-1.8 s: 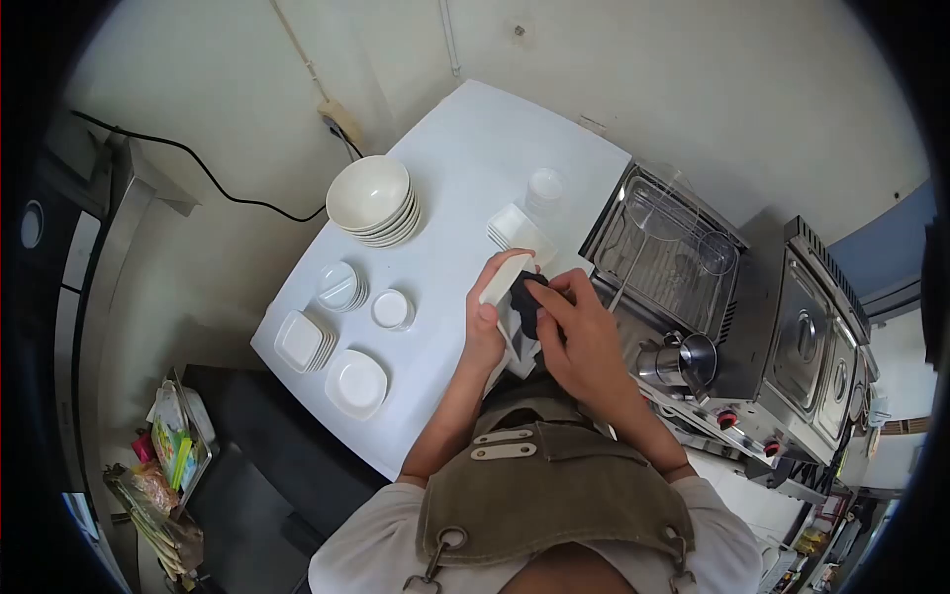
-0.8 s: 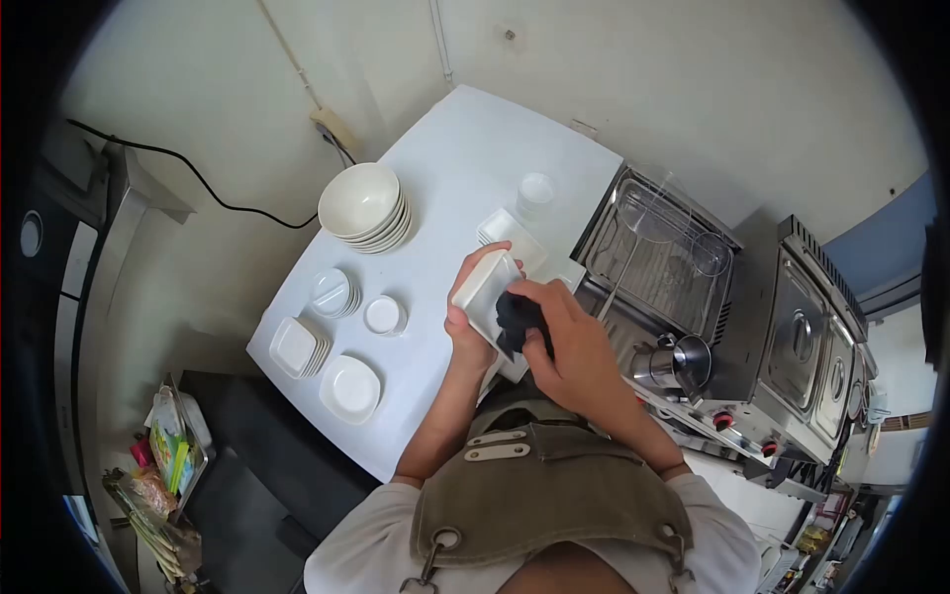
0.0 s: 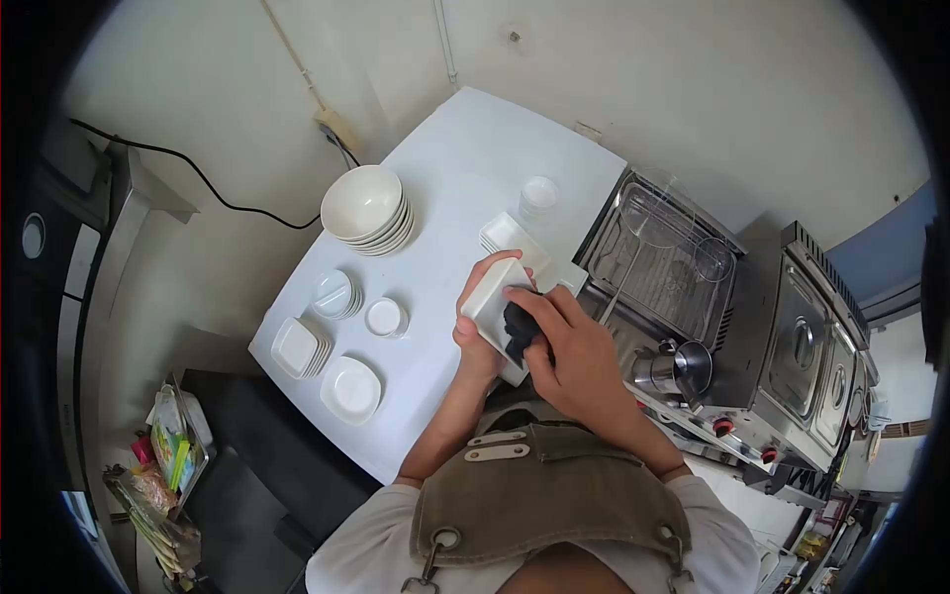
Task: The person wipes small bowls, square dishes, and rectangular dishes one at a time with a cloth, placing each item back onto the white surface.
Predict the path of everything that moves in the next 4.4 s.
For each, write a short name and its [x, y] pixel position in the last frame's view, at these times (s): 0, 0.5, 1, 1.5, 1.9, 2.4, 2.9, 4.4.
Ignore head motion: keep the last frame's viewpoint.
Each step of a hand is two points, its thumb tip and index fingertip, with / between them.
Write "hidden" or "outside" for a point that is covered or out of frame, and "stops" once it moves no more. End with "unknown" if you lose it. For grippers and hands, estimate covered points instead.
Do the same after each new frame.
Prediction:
dark cloth: [520, 327] [522, 328] [521, 334] [523, 342] [526, 351] [542, 352] [533, 349] [534, 347]
white rectangular divided dish: [497, 306] [500, 308] [499, 315] [501, 324] [503, 331] [518, 330] [509, 329] [498, 314]
left hand: [449, 319]/[510, 254] [450, 324]/[510, 255] [452, 333]/[512, 261] [456, 344]/[514, 270] [456, 352]/[519, 276] [472, 346]/[534, 277] [467, 351]/[529, 279] [483, 277]/[505, 274]
right hand: [533, 342]/[517, 293] [535, 345]/[520, 296] [536, 349]/[520, 303] [537, 355]/[522, 312] [541, 364]/[524, 323] [555, 366]/[542, 324] [548, 362]/[531, 319] [519, 315]/[516, 314]

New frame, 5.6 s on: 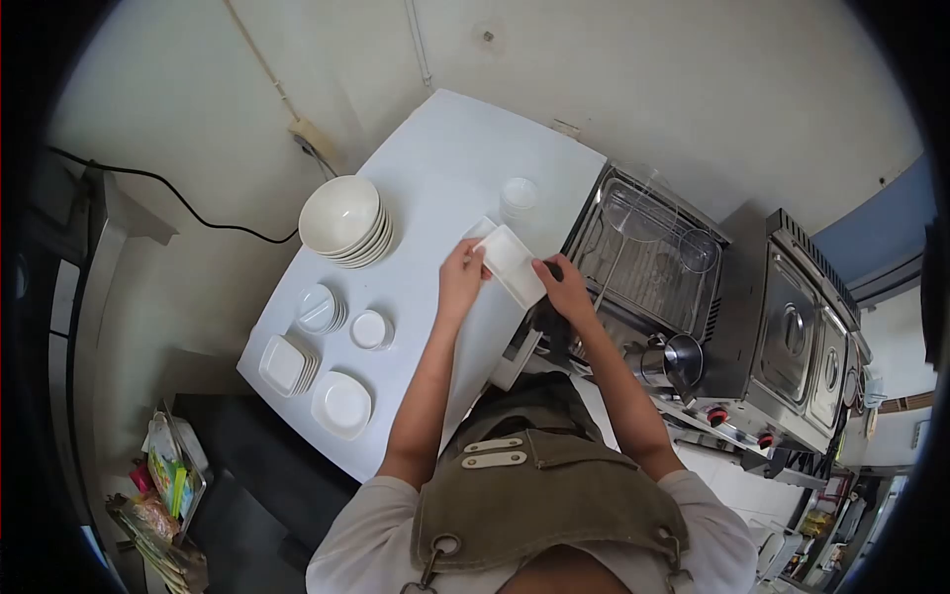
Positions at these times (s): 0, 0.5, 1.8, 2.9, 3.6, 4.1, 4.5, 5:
dark cloth: [554, 315] [603, 346] [596, 377] [595, 371] [528, 361] [523, 376] [495, 354] [461, 369]
white rectangular divided dish: [512, 266] [498, 243] hidden [519, 208] stops
stack of white rectangular dishes: [482, 232] [482, 232] hidden [515, 219] stops
small round white bowl: [370, 328] [370, 328] [370, 328] [370, 328] [370, 328] [361, 331] [405, 334] [444, 344]
left hand: [480, 247]/[486, 244] [465, 222]/[468, 222] unknown
right hand: [535, 261]/[544, 266] [616, 297]/[605, 302] [617, 335]/[600, 342] [612, 329]/[594, 337] [522, 316]/[517, 330] [517, 336]/[511, 339] [498, 320]/[487, 303] [466, 384]/[447, 363]

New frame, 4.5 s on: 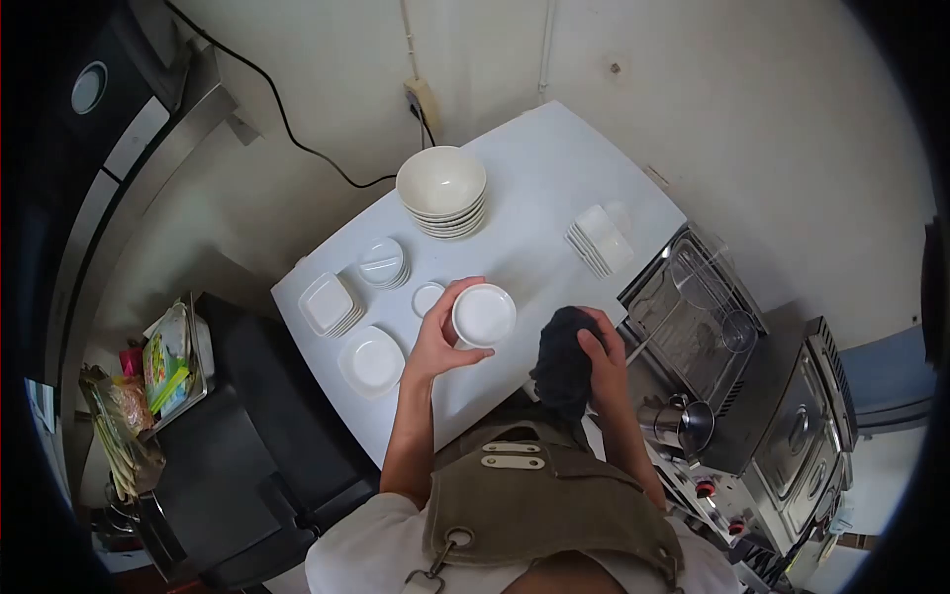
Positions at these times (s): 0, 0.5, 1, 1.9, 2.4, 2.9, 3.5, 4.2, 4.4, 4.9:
dark cloth: [564, 361] [537, 364] [546, 343] [590, 400] [613, 378] [586, 383] [595, 377] [643, 404] [648, 398] [662, 377]
small round white bowl: [484, 315] [521, 337] [524, 348] [548, 344] [579, 340] [587, 327] [590, 336] [627, 212] stops
left hand: [490, 351]/[478, 279] [520, 382]/[530, 304] [523, 395]/[539, 310] [553, 383]/[561, 314] [590, 386]/[565, 299] [590, 365]/[589, 297] [587, 365]/[600, 309] [630, 232]/[623, 187] [627, 233]/[623, 191] [622, 237]/[632, 209]
right hand: [579, 331]/[571, 312] [534, 379]/[529, 354] [548, 365]/[553, 339] [576, 356]/[570, 355] [636, 313]/[596, 297] [625, 305]/[584, 313] [618, 324]/[605, 317] [678, 390]/[670, 381] [680, 383]/[671, 374] [688, 357]/[678, 350]

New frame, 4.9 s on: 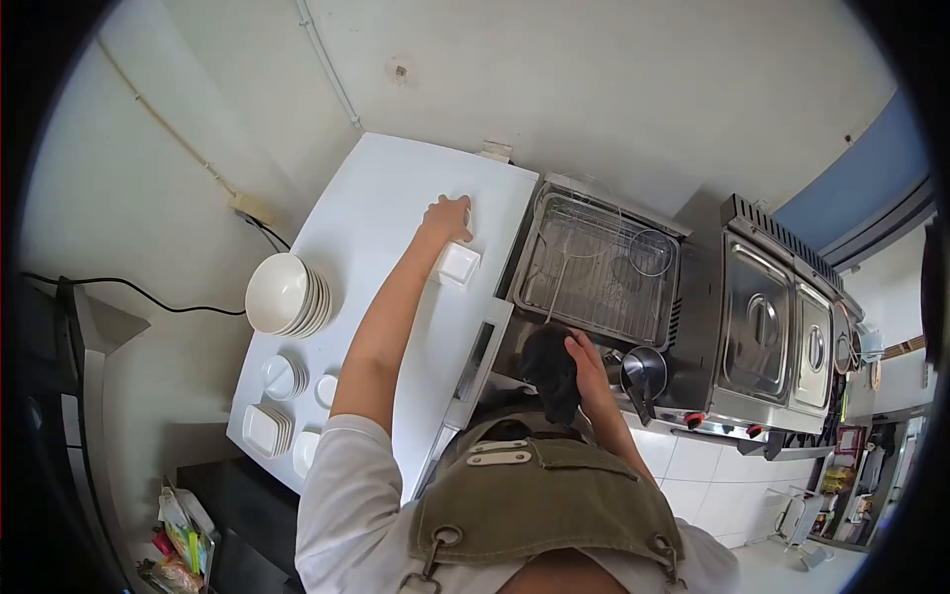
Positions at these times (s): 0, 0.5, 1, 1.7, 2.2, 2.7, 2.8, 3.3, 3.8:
dark cloth: [549, 370] [553, 365] [508, 375] [452, 417] [438, 423] [400, 420] [413, 413] [456, 431] [426, 406]
small round white bowl: [327, 391] [327, 391] [328, 392] [329, 394] [331, 391] [409, 390] [423, 395] [411, 386] [412, 380]
left hand: [463, 241]/[463, 207] [464, 237]/[467, 190] [353, 329]/[313, 297] [344, 411]/[311, 395] [349, 413]/[314, 384] [377, 387]/[414, 378] [393, 386]/[428, 377] [394, 392]/[413, 366] [391, 375]/[412, 360]
right hand: [568, 338]/[556, 334] [572, 334]/[560, 325] [522, 337]/[510, 334] [454, 383]/[447, 377] [449, 401]/[430, 376] [404, 432]/[394, 417] [414, 414]/[403, 400] [431, 413]/[430, 399] [431, 396]/[425, 382]

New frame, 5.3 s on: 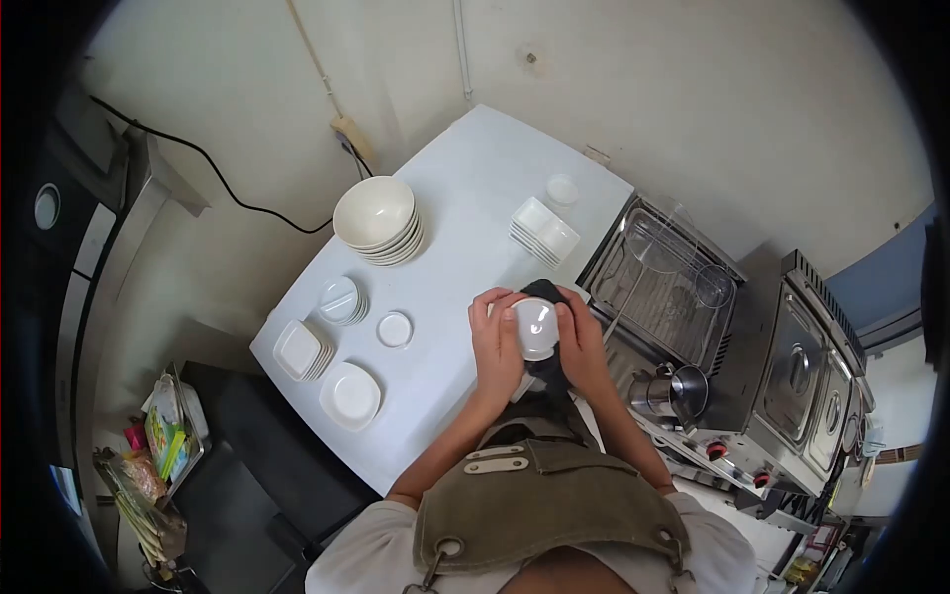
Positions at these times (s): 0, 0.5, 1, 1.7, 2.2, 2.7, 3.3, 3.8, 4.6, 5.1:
dark cloth: [546, 349] [567, 329] [620, 347] [609, 345] [548, 358] [511, 362] [487, 336] [511, 396] [501, 358] [516, 392]
small round white bowl: [533, 328] [573, 263] [564, 182] stops
small round white bowl: [393, 328] [393, 328] [393, 328] [393, 328] [405, 327] [418, 326] [472, 319] [486, 333] [494, 319] [486, 327]
left hand: [501, 311]/[518, 299] [552, 239]/[554, 247] [556, 165]/[550, 168] [551, 166]/[545, 162] [421, 318]/[378, 305] [435, 341]/[398, 315] [453, 315]/[481, 298] [493, 348]/[491, 300] [472, 333]/[501, 290] [445, 331]/[492, 285]
right hand: [556, 307]/[552, 287] [600, 298]/[599, 283] [643, 329]/[638, 323] [625, 327]/[623, 321] [555, 330]/[551, 322] [524, 337]/[511, 327] [481, 357]/[469, 329] [504, 358]/[494, 352] [508, 366]/[498, 336] [522, 366]/[513, 352]

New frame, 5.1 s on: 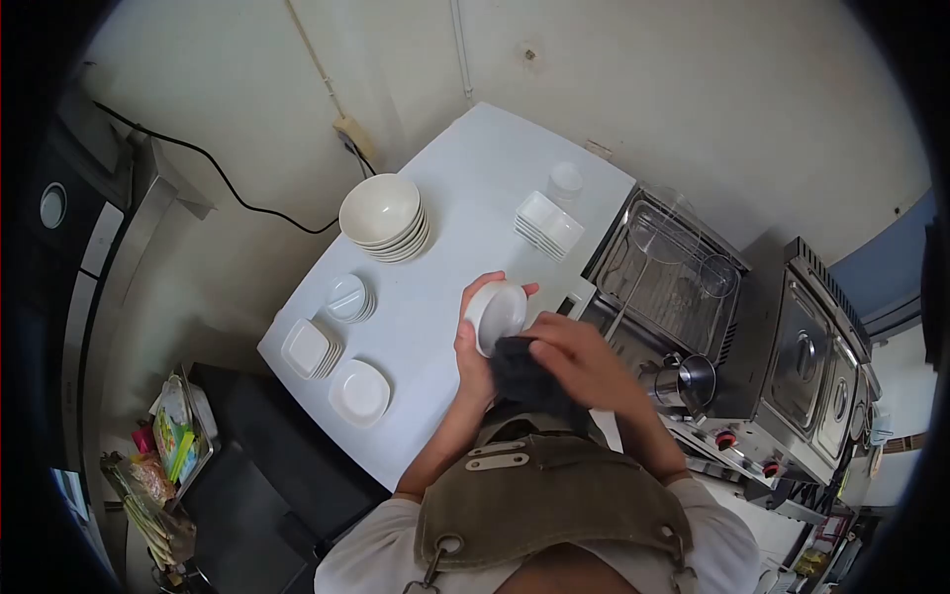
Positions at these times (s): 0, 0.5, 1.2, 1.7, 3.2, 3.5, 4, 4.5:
dark cloth: [527, 379] [582, 343] [604, 354] [639, 331] [534, 363] [513, 383] [507, 383] [490, 362]
small round white bowl: [496, 315] [556, 322] [589, 305] [572, 179] [563, 173] stops
white rounded square plate: [359, 392] [359, 392] [359, 392] [359, 392] [359, 392] [363, 393] [396, 358] [453, 337]
left hand: [456, 318]/[500, 274] [586, 365]/[540, 295] [590, 342]/[586, 266] [591, 203]/[561, 165] [360, 379]/[319, 376] [350, 408]/[328, 414] [372, 377]/[376, 360] [409, 348]/[438, 321]
right hand: [533, 352]/[523, 339] [597, 285]/[566, 280] [625, 281]/[593, 284] [661, 288]/[636, 301] [530, 326]/[526, 339] [504, 348]/[505, 357] [502, 346]/[501, 358] [499, 358]/[491, 334]

